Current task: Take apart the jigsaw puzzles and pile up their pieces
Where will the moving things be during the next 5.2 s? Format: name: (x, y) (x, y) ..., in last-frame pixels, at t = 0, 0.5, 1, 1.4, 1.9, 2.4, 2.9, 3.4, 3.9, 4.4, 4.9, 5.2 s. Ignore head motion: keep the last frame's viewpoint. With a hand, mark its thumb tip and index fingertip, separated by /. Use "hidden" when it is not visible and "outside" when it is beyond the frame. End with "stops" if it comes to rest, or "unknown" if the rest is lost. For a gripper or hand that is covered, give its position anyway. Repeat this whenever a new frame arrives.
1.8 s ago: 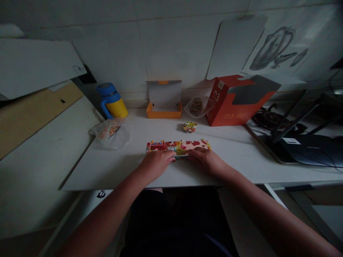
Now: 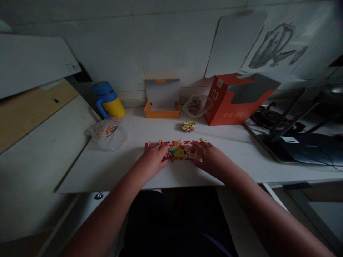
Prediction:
small stack of cream-edged jigsaw pieces: (180, 155) (181, 155) (172, 152) (164, 154) (165, 155) stops
left hand: (166, 160)/(171, 150) (168, 161)/(171, 148) (165, 162)/(166, 147) (159, 162)/(160, 150) (166, 166)/(166, 146) (167, 164)/(166, 147) (164, 164)/(164, 154) (164, 163)/(164, 151) (164, 163)/(162, 152) (160, 162)/(161, 157) (163, 167)/(161, 154) (162, 164)/(162, 155)
right hand: (195, 160)/(190, 148) (197, 161)/(192, 148) (179, 159)/(176, 151) (168, 161)/(163, 149) (171, 162)/(164, 153) (171, 161)/(166, 151) (171, 162)/(167, 151) (172, 160)/(171, 150) (174, 162)/(176, 157) (175, 161)/(174, 153) (176, 163)/(176, 158) (173, 165)/(171, 155)

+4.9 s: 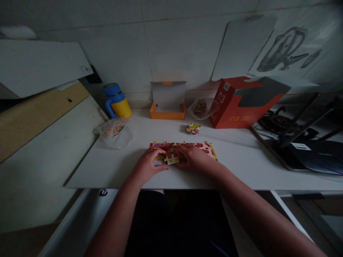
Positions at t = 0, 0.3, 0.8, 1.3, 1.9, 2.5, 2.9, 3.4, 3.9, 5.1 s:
small stack of cream-edged jigsaw pieces: (172, 157) (171, 157) (171, 158) (172, 156) (173, 158) (172, 157) (172, 157) (176, 153) (173, 135) (169, 134)
left hand: (167, 167)/(166, 154) (166, 164)/(166, 155) (165, 165)/(166, 155) (166, 166)/(166, 154) (166, 165)/(166, 154) (164, 165)/(165, 155) (165, 165)/(165, 155) (166, 167)/(165, 152) (168, 164)/(167, 159) (149, 151)/(150, 152)
right hand: (180, 164)/(180, 159) (177, 166)/(176, 156) (175, 164)/(170, 153) (175, 162)/(175, 155) (180, 164)/(176, 157) (175, 164)/(171, 153) (176, 163)/(171, 154) (180, 163)/(179, 153) (174, 140)/(175, 134) (215, 152)/(215, 158)

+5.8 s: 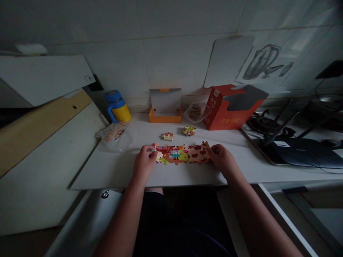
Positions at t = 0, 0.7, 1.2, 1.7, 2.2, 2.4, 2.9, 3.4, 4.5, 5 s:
left hand: (156, 152)/(153, 149) (157, 145)/(154, 144) (155, 156)/(153, 153) (161, 153)/(161, 150) (172, 164)/(176, 157) (174, 167)/(178, 159) (194, 167)/(195, 157) (197, 168)/(196, 156) (182, 157)/(184, 155) (184, 159)/(186, 159)
right hand: (207, 149)/(210, 152) (211, 147)/(212, 152) (212, 147)/(213, 153) (202, 149)/(206, 153) (202, 152)/(206, 153) (200, 150)/(205, 153) (209, 147)/(208, 151) (204, 148)/(205, 153) (193, 146)/(197, 143) (193, 147)/(196, 146)

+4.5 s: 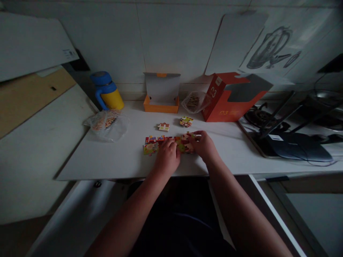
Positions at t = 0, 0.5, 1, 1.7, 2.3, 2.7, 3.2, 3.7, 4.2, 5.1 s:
left hand: (177, 149)/(179, 147) (179, 151)/(181, 150) (180, 151)/(182, 150) (176, 149)/(181, 146) (176, 143)/(176, 140) (181, 147)/(181, 144) (172, 140)/(172, 137) (171, 144)/(174, 137) (155, 146)/(153, 140) (150, 145)/(148, 138)
right hand: (189, 137)/(193, 134) (189, 138)/(192, 138) (189, 138)/(193, 136) (183, 137)/(184, 141) (179, 133)/(178, 136) (189, 130)/(185, 134) (179, 140)/(180, 137) (179, 142)/(178, 134) (179, 140)/(180, 138) (179, 140)/(180, 139)

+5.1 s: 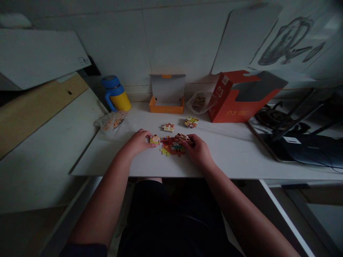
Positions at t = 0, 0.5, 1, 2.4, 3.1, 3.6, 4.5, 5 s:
colorful cartoon jigsaw puzzle section: (174, 143) (175, 143) (178, 143) (175, 144) (181, 141) (176, 145) (175, 145) (180, 142)
left hand: (155, 145)/(153, 138) (156, 144)/(152, 138) (172, 146)/(179, 140) (167, 142)/(169, 139) (171, 157)/(165, 145) (170, 159)/(165, 150) (164, 145)/(163, 144) (170, 141)/(178, 135)
right hand: (183, 141)/(184, 139) (182, 141)/(183, 139) (181, 144)/(182, 136) (179, 147)/(180, 142) (189, 137)/(191, 133) (177, 149)/(178, 141) (178, 148)/(179, 142) (182, 142)/(183, 136)

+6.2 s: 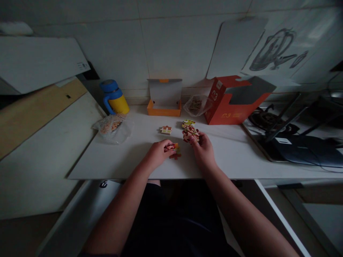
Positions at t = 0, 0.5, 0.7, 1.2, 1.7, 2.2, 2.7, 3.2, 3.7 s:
colorful cartoon jigsaw puzzle section: (189, 136) (186, 137) (186, 137) (177, 143) (175, 144) (175, 142) (165, 126) stops
left hand: (175, 152)/(174, 148) (176, 160)/(172, 151) (176, 161)/(172, 151) (171, 151)/(174, 142) (166, 140)/(172, 138) (168, 135)/(170, 134) (157, 125)/(159, 127) (159, 127)/(162, 128) (154, 127)/(157, 128)
right hand: (191, 136)/(193, 133) (188, 138)/(190, 134) (188, 138)/(190, 134) (178, 145)/(180, 139) (175, 149)/(179, 138) (173, 147)/(175, 139) (163, 122)/(167, 125) (167, 123)/(170, 123) (168, 121)/(170, 124)

